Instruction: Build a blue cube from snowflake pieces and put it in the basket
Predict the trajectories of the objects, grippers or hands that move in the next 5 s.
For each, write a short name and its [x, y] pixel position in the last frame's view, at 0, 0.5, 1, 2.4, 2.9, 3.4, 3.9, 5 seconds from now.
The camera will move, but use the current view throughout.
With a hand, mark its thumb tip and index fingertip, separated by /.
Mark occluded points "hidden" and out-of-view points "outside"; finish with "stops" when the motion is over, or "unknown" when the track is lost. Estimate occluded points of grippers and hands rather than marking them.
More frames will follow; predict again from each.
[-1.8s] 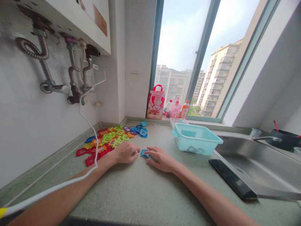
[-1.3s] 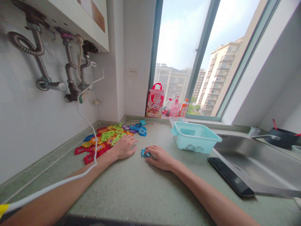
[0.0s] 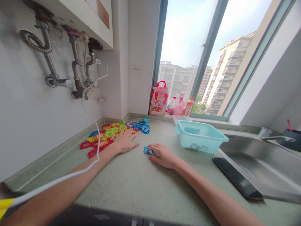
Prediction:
stack of blue snowflake pieces: [143, 127] [143, 127] [145, 129] [151, 144] [147, 141] [147, 139] [137, 137] [137, 137]
teal snowflake pieces: [146, 121] [146, 121] [146, 121] [146, 121] [145, 119] [152, 121] [158, 138] [157, 138]
left hand: [139, 144]/[137, 135] [139, 144]/[138, 136] [150, 133]/[149, 125] [156, 151]/[156, 141] [158, 152]/[154, 144] [156, 149]/[152, 141] [154, 142]/[152, 135] [155, 141]/[152, 142]
right hand: [150, 157]/[146, 152] [150, 155]/[146, 152] [154, 153]/[150, 150] [157, 129]/[155, 128] [145, 121]/[149, 119] [152, 120]/[153, 121] [163, 139]/[159, 136] [159, 143]/[159, 138]

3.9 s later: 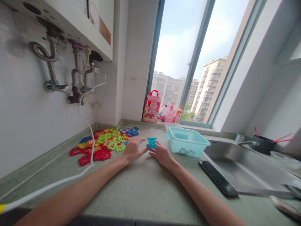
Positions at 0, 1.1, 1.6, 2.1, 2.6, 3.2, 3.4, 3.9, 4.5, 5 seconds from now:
stack of blue snowflake pieces: [128, 143] [128, 143] [128, 143] [128, 143] [128, 143] [138, 141] [138, 140] [136, 140] [141, 147] [149, 159]
teal snowflake pieces: [151, 143] [150, 143] [154, 137] [188, 136] hidden hidden hidden hidden hidden hidden
left hand: [148, 148]/[146, 141] [148, 146]/[145, 147] [150, 152]/[147, 137] [146, 151]/[144, 141] [147, 140]/[138, 131] [149, 154]/[146, 147] [147, 155]/[143, 141] [146, 156]/[143, 145] [146, 159]/[145, 147] [148, 170]/[153, 154]
right hand: [155, 144]/[152, 142] [152, 148]/[152, 143] [156, 140]/[155, 132] [187, 137]/[189, 135] [179, 133]/[177, 129] [153, 146]/[150, 141] [147, 138]/[145, 138] [139, 129]/[138, 129] [148, 134]/[147, 136] [157, 151]/[154, 149]

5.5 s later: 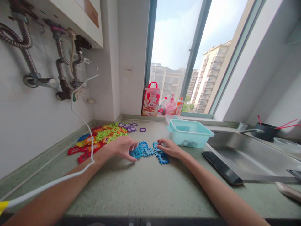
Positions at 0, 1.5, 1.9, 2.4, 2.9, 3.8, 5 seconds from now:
left hand: [134, 161]/[134, 151] [136, 153]/[134, 147] [134, 159]/[132, 153] [134, 158]/[136, 151] [144, 159]/[144, 151] [145, 160]/[148, 146] [137, 144]/[136, 139]
right hand: [158, 146]/[158, 146] [151, 152]/[148, 147] [151, 158]/[147, 152] [153, 154]/[150, 149] [154, 146]/[152, 141] [149, 159]/[146, 151] [161, 162]/[156, 150]

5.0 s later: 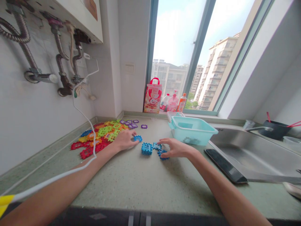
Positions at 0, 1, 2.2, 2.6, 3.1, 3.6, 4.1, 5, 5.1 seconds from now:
stack of blue snowflake pieces: [148, 148] [148, 148] [148, 149] [146, 148] [147, 148] [147, 149] [149, 149] [173, 120] [187, 114]
left hand: [138, 140]/[136, 136] [146, 156]/[149, 136] [147, 156]/[148, 145] [147, 156]/[148, 145] [144, 158]/[147, 142] [140, 158]/[145, 141] stops
right hand: [161, 158]/[157, 147] [162, 149]/[160, 143] [156, 143]/[154, 138] [149, 151]/[147, 147] [148, 158]/[143, 140] [147, 158]/[141, 144] [148, 154]/[142, 143] [173, 123]/[173, 111] [185, 117]/[187, 107]

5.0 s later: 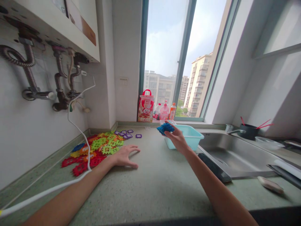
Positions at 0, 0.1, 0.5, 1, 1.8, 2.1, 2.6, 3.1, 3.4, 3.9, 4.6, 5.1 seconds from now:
stack of blue snowflake pieces: [166, 129] [177, 123] [181, 130] [177, 132] hidden hidden [177, 133] stops
bunch of purple snowflake pieces: [126, 134] [126, 134] [126, 134] [126, 134] [126, 134] [126, 134] [126, 134] [126, 134] [129, 134] [136, 135] [140, 140] [148, 142]
left hand: [137, 169]/[140, 151] [137, 169]/[140, 151] [137, 169]/[140, 151] [137, 169]/[141, 151] [139, 163]/[140, 152] [139, 163]/[141, 152] [139, 161]/[140, 151] [136, 146]/[132, 138] [136, 136]/[125, 131] [140, 139]/[135, 137] [141, 137]/[132, 135] [147, 140]/[145, 137]
right hand: [165, 132]/[165, 121] [175, 126]/[177, 116] [178, 132]/[178, 125] [177, 134]/[176, 131] [175, 133]/[174, 130] [157, 148]/[152, 142] [150, 158]/[148, 151] stops

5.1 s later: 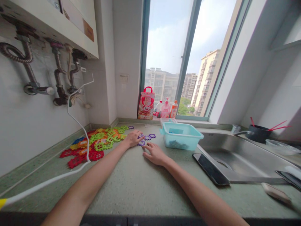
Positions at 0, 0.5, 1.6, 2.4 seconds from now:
bunch of purple snowflake pieces: [144, 139] [144, 139] [141, 152] [138, 157]
orange snowflake piece: hidden hidden [139, 132] [138, 142]
left hand: [144, 137]/[143, 134] [145, 130]/[138, 127] [138, 148]/[141, 146] [134, 150]/[137, 143]
right hand: [143, 154]/[142, 147] [146, 148]/[146, 140] [142, 137]/[144, 133] [141, 154]/[139, 150]

